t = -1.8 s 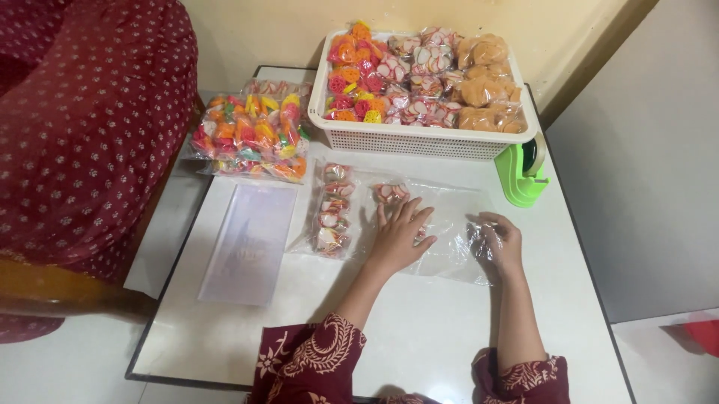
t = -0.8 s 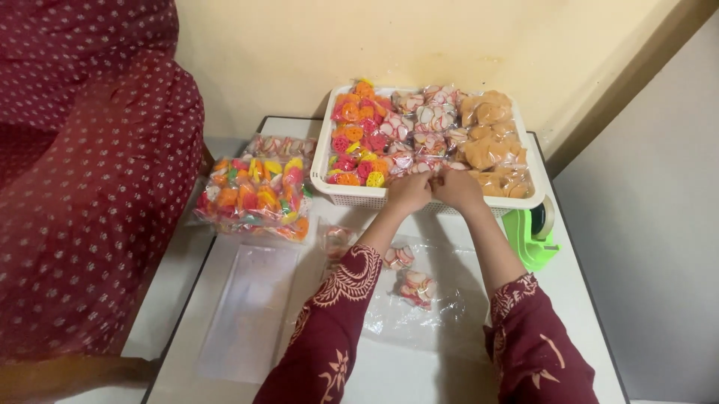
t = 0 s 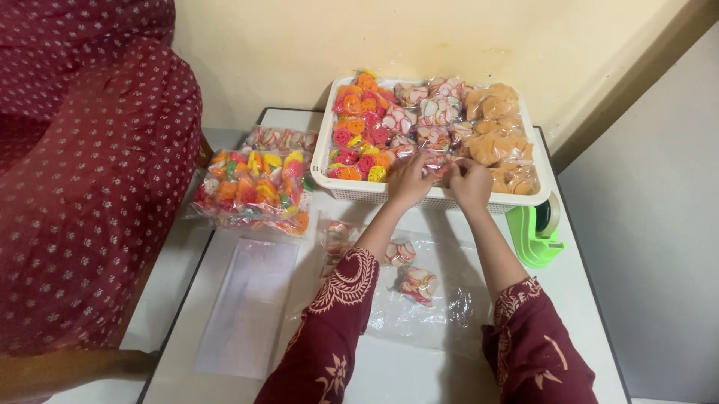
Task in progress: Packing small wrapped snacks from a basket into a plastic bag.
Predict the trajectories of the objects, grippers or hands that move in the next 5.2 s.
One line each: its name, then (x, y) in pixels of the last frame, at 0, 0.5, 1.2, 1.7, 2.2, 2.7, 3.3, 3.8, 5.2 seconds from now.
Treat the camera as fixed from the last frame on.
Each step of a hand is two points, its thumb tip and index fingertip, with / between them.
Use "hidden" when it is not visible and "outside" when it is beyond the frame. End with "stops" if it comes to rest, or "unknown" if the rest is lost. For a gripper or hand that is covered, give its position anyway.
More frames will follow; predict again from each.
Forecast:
red-and-white cracker packet: (436, 166) (470, 181) (530, 302) (479, 282) (440, 274) (434, 262) stops
red-and-white cracker packet: hidden hidden hidden hidden hidden hidden hidden (422, 168) (462, 306)
left hand: (435, 173)/(436, 160) (458, 182)/(460, 168) (460, 306)/(459, 286) (436, 281)/(438, 281) (423, 275)/(426, 272) (424, 278)/(427, 276) (415, 171)/(422, 169) (413, 168)/(415, 169) (432, 293)/(434, 275)
right hand: (451, 165)/(450, 164) (491, 168)/(487, 169) (542, 285)/(545, 299) (499, 276)/(506, 284) (460, 298)/(452, 274) (525, 284)/(521, 276) (440, 178)/(437, 169) (418, 175)/(434, 157) (457, 313)/(459, 291)

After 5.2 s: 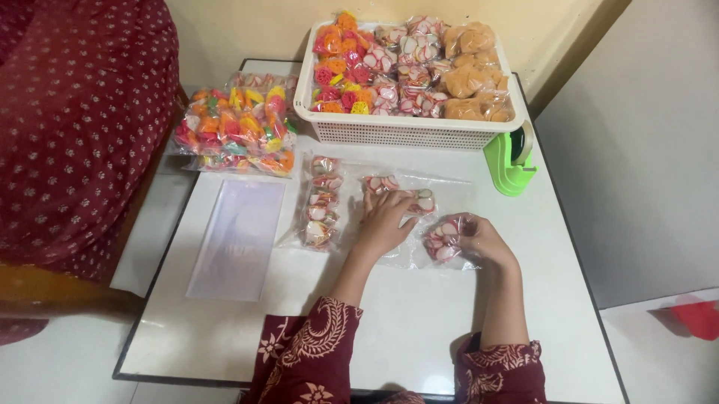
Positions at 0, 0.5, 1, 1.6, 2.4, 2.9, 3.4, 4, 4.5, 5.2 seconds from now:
red-and-white cracker packet: (422, 201) (422, 201) (422, 201) (422, 201) (422, 201) (422, 201) (422, 201) (422, 201) (422, 201) (409, 185)
red-and-white cracker packet: (445, 239) (421, 219) (415, 217) (397, 227) stops
red-and-white cracker packet: hidden hidden hidden hidden (384, 53) (409, 51) (497, 168) (448, 211) (427, 204) (406, 217)
left hand: (415, 220)/(417, 204) (412, 219)/(417, 208) (414, 220)/(419, 208) (402, 149)/(406, 141) (383, 103)/(381, 87) (395, 108)/(398, 99) (441, 218)/(443, 205) (428, 221)/(429, 201) (429, 222)/(432, 212) (348, 186)/(342, 167)
right hand: (439, 239)/(442, 222) (427, 212)/(433, 221) (479, 203)/(479, 197) (417, 144)/(414, 135) (384, 105)/(391, 98) (421, 84)/(428, 75) (505, 176)/(515, 174) (451, 212)/(461, 208) (432, 216)/(432, 220) (425, 196)/(420, 184)

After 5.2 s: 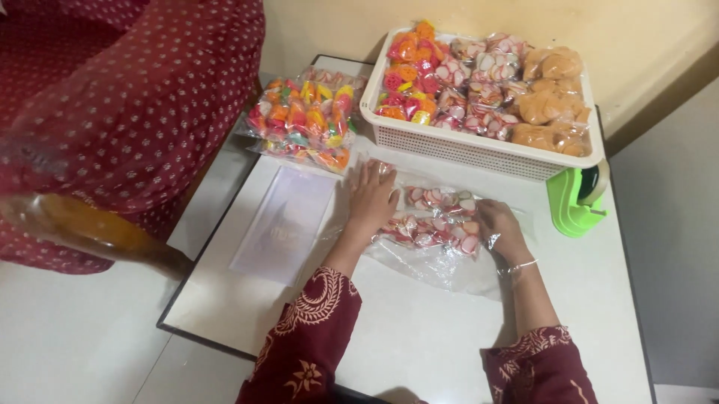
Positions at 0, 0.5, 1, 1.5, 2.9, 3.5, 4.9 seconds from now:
clear plastic bag: (429, 228) (429, 228) (453, 246) (464, 264) (466, 261) stops
red-and-white cracker packet: (458, 203) (439, 202) (464, 219) (485, 245) (479, 217) hidden (480, 251)
red-and-white cracker packet: (400, 229) (400, 229) (400, 229) (400, 229) (400, 229) (430, 220) (427, 227)
left hand: (397, 193)/(395, 174) (397, 197)/(401, 181) (424, 199)/(434, 183) (448, 210)/(457, 199) (421, 197)/(422, 181) (412, 205)/(418, 189) (418, 208)/(422, 189)
right hand: (473, 218)/(470, 205) (450, 212)/(446, 193) (481, 236)/(482, 219) (492, 271)/(508, 241) (462, 236)/(467, 215) (432, 243)/(441, 211) (420, 245)/(424, 219)

